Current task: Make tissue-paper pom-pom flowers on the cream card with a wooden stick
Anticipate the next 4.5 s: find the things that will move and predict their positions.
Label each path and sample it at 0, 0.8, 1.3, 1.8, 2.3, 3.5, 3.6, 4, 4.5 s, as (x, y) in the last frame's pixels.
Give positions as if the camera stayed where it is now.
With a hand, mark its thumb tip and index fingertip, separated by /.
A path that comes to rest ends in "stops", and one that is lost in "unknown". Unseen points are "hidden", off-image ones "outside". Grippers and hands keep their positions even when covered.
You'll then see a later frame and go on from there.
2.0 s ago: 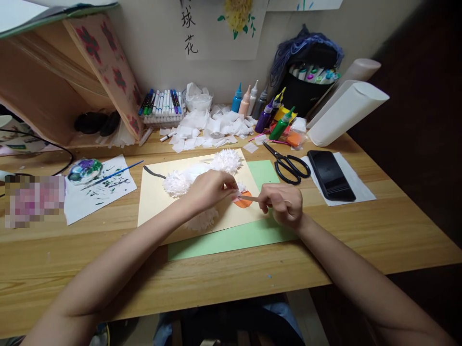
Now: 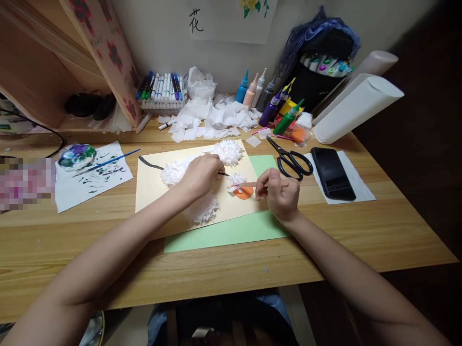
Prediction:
wooden stick: (255, 185) (255, 189) (258, 180) (267, 180) (267, 181) (263, 183) stops
left hand: (215, 174)/(221, 176) (215, 173)/(221, 176) (214, 174)/(221, 176) (205, 156)/(210, 154) (212, 156)/(215, 158) (210, 151)/(210, 153) (212, 148)/(211, 150) (203, 152)/(201, 154) (200, 142)/(193, 147)
right hand: (270, 171)/(259, 192) (271, 181)/(261, 204) (276, 160)/(263, 183) (301, 166)/(276, 191) (301, 169)/(276, 194) (293, 176)/(271, 198) stops

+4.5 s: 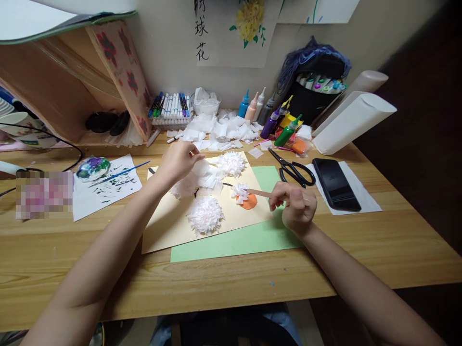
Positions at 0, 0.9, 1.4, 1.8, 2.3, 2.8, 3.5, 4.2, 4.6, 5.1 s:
wooden stick: (266, 194) (278, 172) (286, 165) (259, 206) (257, 197) (258, 199) (255, 206) (254, 197) (283, 169) (275, 178)
white tissue square: (200, 163) (234, 183) (234, 200) (238, 199) (237, 198) hidden hidden hidden hidden hidden
white tissue square: hidden (257, 173) (263, 179) (263, 179) (263, 179) (263, 179) (263, 179) (263, 179) (263, 180) (251, 183)
left hand: (206, 155)/(199, 160) (237, 171)/(234, 178) (230, 194)/(235, 195) (236, 192)/(239, 193) (226, 189)/(229, 190) (225, 190)/(230, 190) (224, 189)/(229, 190) (224, 190)/(229, 190) (225, 190)/(229, 190) (240, 182)/(239, 179)
right hand: (293, 189)/(273, 210) (263, 174)/(272, 174) (286, 166)/(276, 169) (269, 207)/(266, 223) (266, 185)/(264, 210) (271, 191)/(264, 214) (271, 203)/(265, 224) (262, 190)/(258, 213) (269, 176)/(275, 173) (260, 186)/(268, 182)

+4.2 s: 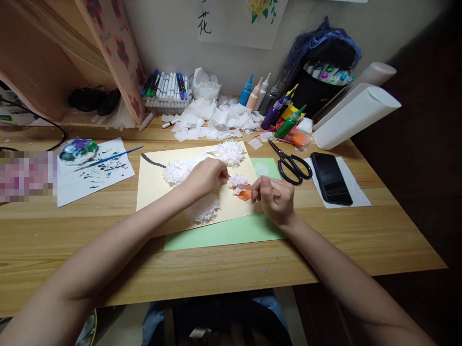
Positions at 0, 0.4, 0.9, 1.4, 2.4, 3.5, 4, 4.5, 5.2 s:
wooden stick: (252, 187) (283, 160) (275, 169) (275, 172) (258, 192) (259, 197) (250, 195) (264, 188) (271, 183)
white tissue square: (262, 169) (262, 170) (250, 174) (237, 192) (238, 188) hidden hidden hidden hidden
left hand: (221, 180)/(226, 180) (222, 180)/(226, 181) (238, 172)/(237, 169) (237, 191)/(236, 193) (220, 174)/(225, 176) (217, 176)/(223, 179) (218, 176)/(223, 179) (218, 175)/(222, 177) (215, 169)/(218, 171)
right hand: (261, 181)/(256, 204) (268, 167)/(275, 164) (259, 177)/(267, 173) (284, 163)/(273, 180) (264, 184)/(266, 207) (277, 192)/(270, 215) (253, 196)/(258, 213) (291, 176)/(273, 204) (306, 178)/(281, 204)

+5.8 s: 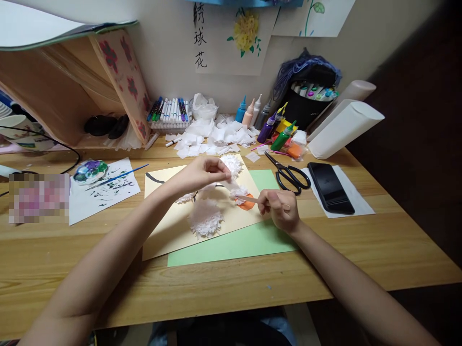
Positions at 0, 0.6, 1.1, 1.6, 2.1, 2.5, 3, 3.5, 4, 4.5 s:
wooden stick: (256, 200) (259, 208) (256, 203) (258, 200) (257, 196) (256, 204) (261, 204) (264, 201) (254, 210) (255, 203)
white tissue square: (235, 188) (239, 201) (237, 200) hidden hidden hidden hidden hidden hidden hidden
white tissue square: hidden hidden hidden hidden hidden hidden hidden (211, 185) (214, 178) (232, 194)
left hand: (232, 178)/(231, 180) (238, 195)/(240, 197) (225, 184)/(231, 184) (214, 188)/(223, 189) (214, 188)/(224, 189) (214, 188)/(224, 189) (212, 177)/(216, 176) (209, 189)/(210, 183) (210, 170)/(209, 172) (230, 187)/(230, 191)
right hand: (267, 191)/(264, 215) (277, 200)/(273, 225) (268, 194)/(265, 218) (275, 187)/(268, 215) (270, 176)/(265, 201) (273, 195)/(268, 221) (282, 197)/(273, 222) (285, 195)/(275, 219) (270, 202)/(270, 225) (268, 196)/(266, 218)

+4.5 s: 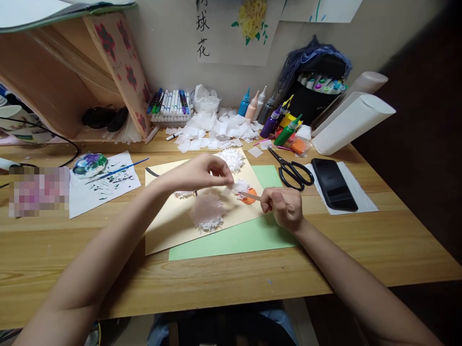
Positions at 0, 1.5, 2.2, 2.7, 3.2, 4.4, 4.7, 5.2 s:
wooden stick: (258, 198) (257, 198) (255, 195) (255, 198) (271, 172) (231, 203) (236, 201) (234, 198)
cream card with flowers: (204, 199) (204, 199) (204, 199) (204, 199) (204, 199) (187, 184) (187, 179) (187, 179)
white tissue square: hidden hidden hidden hidden hidden hidden (193, 159) (190, 149)
left hand: (232, 182)/(232, 185) (229, 187)/(234, 190) (230, 188)/(234, 191) (230, 188)/(234, 190) (181, 164)/(179, 168) (185, 165)/(185, 161) (196, 160)/(194, 157) (189, 142)/(192, 143)
right hand: (272, 191)/(268, 214) (269, 189)/(265, 214) (268, 183)/(264, 210) (266, 189)/(263, 216) (291, 155)/(287, 175) (246, 185)/(243, 206) (251, 182)/(247, 204) (254, 173)/(247, 201)

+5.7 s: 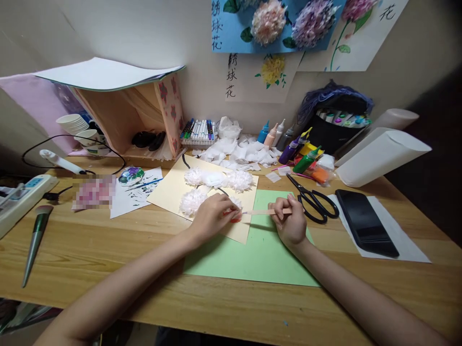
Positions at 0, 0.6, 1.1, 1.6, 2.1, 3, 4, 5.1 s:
wooden stick: (266, 211) (256, 215) (250, 213) (253, 203) (255, 216) (251, 213) (242, 175) (257, 204)
white tissue square: hidden hidden hidden hidden hidden hidden (233, 182) (242, 209)
left hand: (239, 212)/(238, 215) (228, 202)/(232, 200) (225, 202)/(225, 210) (219, 198)/(223, 190) (219, 197)/(224, 192) (220, 198)/(225, 193) (218, 200)/(225, 194) (236, 206)/(236, 204)
right hand: (290, 191)/(283, 219) (273, 208)/(264, 232) (258, 201)/(258, 226) (266, 184)/(262, 211) (265, 210)/(266, 232) (263, 205)/(262, 230) (238, 187)/(238, 185) (249, 208)/(257, 205)

